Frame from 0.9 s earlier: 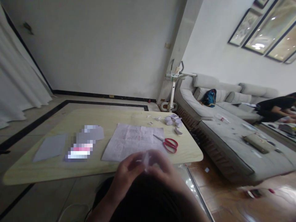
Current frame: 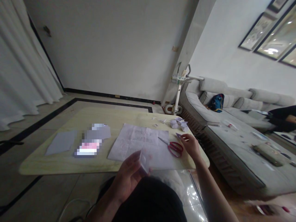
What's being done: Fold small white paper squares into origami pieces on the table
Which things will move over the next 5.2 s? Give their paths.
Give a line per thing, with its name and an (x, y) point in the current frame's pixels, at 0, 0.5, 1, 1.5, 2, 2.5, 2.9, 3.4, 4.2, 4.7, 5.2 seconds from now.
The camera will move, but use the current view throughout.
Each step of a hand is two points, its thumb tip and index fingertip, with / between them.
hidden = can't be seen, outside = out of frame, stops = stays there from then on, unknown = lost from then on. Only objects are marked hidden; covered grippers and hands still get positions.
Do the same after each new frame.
folded white origami piece: (145, 162) (146, 160) (146, 160) (149, 158) (147, 159) (148, 159) stops
small folded white paper unit: (179, 136) (180, 138) (181, 136) (157, 152) (150, 155) stops
left hand: (141, 160)/(144, 152) (145, 162)/(144, 152) (145, 160)/(145, 153) (150, 159)/(147, 153) (150, 159)/(146, 154) (150, 160)/(146, 154) (151, 160)/(146, 154) (151, 161)/(146, 155) (151, 160)/(146, 155) stops
right hand: (180, 136)/(180, 138) (178, 139)/(179, 138) (180, 137)/(179, 137) (159, 156)/(160, 152) (155, 160)/(155, 156) (155, 161)/(155, 158) (156, 160)/(156, 158) (157, 160)/(155, 158) (157, 162)/(156, 158) (156, 164)/(154, 159) (156, 164)/(155, 158)

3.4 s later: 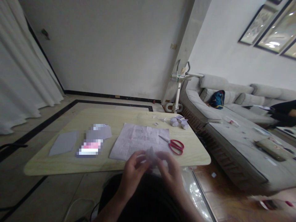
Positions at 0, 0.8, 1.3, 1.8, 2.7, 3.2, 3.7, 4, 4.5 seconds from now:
folded white origami piece: (149, 158) (150, 157) (150, 158) (150, 159) (150, 158) (151, 161) (152, 160) (154, 164) (154, 164)
small folded white paper unit: (152, 154) (153, 153) (152, 154) (152, 154) (151, 155) (153, 157) (154, 158) (156, 162) (157, 162)
left hand: (152, 159)/(147, 153) (151, 158)/(147, 153) (152, 158)/(147, 153) (150, 157)/(148, 153) (150, 158)/(148, 152) (151, 159)/(154, 155) (154, 162)/(153, 151) (156, 167)/(159, 154) (154, 165)/(159, 157)

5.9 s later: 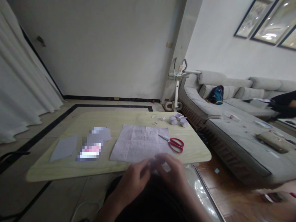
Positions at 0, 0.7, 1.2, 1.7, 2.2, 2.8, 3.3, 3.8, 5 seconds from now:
folded white origami piece: (153, 163) (153, 167) (152, 170) (155, 166) (154, 161) (155, 161) (155, 161) (153, 158) (179, 174)
small folded white paper unit: hidden hidden hidden (158, 165) (156, 159) (158, 160) (158, 159) (155, 156) (180, 175)
left hand: (152, 167)/(158, 158) (151, 170)/(157, 172) (156, 174)/(159, 174) (156, 169)/(157, 165) (154, 163)/(155, 161) (154, 164)/(156, 161) (155, 165)/(154, 163) (151, 159)/(150, 155) (142, 182)/(140, 194)
right hand: (158, 163)/(154, 160) (158, 167)/(156, 170) (158, 170)/(156, 173) (158, 166)/(156, 158) (159, 163)/(154, 155) (161, 165)/(154, 158) (161, 163)/(157, 154) (157, 163)/(155, 161) (178, 178)/(176, 179)

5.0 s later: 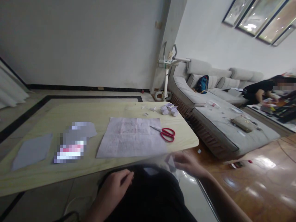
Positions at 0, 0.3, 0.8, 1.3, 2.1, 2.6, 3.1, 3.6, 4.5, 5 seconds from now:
folded white origami piece: (170, 163) (152, 173) (151, 172) (148, 166) (145, 166) (144, 166) (145, 169) (147, 166) stops
small folded white paper unit: (172, 163) (158, 174) (155, 173) (152, 170) (147, 172) (147, 174) (151, 177) (151, 166) (150, 164) (148, 165)
left hand: (134, 175)/(133, 187) (146, 176)/(149, 168) (144, 171)/(147, 174) (140, 160)/(143, 160) (141, 161)/(141, 160) (139, 159)/(139, 160) (143, 161)/(143, 165) (141, 162)/(141, 164) (143, 162)/(144, 164) (141, 161)/(142, 161)
right hand: (170, 166)/(167, 167) (160, 176)/(159, 178) (157, 174)/(157, 177) (157, 173)/(151, 173) (152, 176)/(147, 176) (152, 179)/(146, 178) (153, 182)/(146, 177) (155, 165)/(157, 171) (153, 165)/(155, 171) (150, 166)/(150, 170)

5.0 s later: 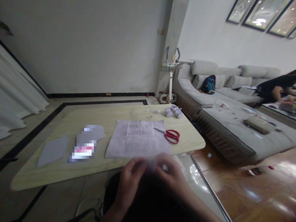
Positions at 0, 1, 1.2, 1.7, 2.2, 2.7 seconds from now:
folded white origami piece: (151, 165) (151, 162) (151, 162) (152, 160) (154, 159) (179, 115)
small folded white paper unit: (153, 165) (153, 162) (153, 162) (153, 160) (156, 159) (180, 116)
left hand: (146, 161)/(147, 161) (149, 162)/(151, 160) (149, 162)/(151, 157) (151, 165)/(152, 155) (154, 170)/(153, 154) (148, 163)/(149, 154)
right hand: (155, 166)/(155, 170) (154, 163)/(154, 167) (153, 162)/(153, 166) (155, 160)/(154, 162) (156, 156)/(154, 158) (180, 122)/(176, 123)

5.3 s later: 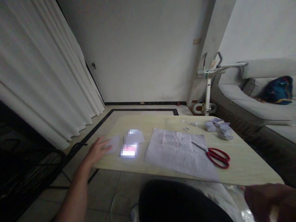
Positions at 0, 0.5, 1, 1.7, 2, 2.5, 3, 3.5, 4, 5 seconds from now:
flat white paper square: (110, 145) (109, 143) (118, 138) (188, 181) (190, 175) (190, 185) (187, 181) (192, 186) (189, 175) (191, 181)
left hand: (112, 145)/(110, 141) (112, 145)/(111, 142) (115, 142)/(124, 136) (177, 168)/(176, 166) (180, 174)/(180, 176) (177, 176)/(172, 186) (177, 173)/(172, 184) (183, 179)/(183, 189) (180, 172)/(175, 179) (175, 170)/(170, 181)

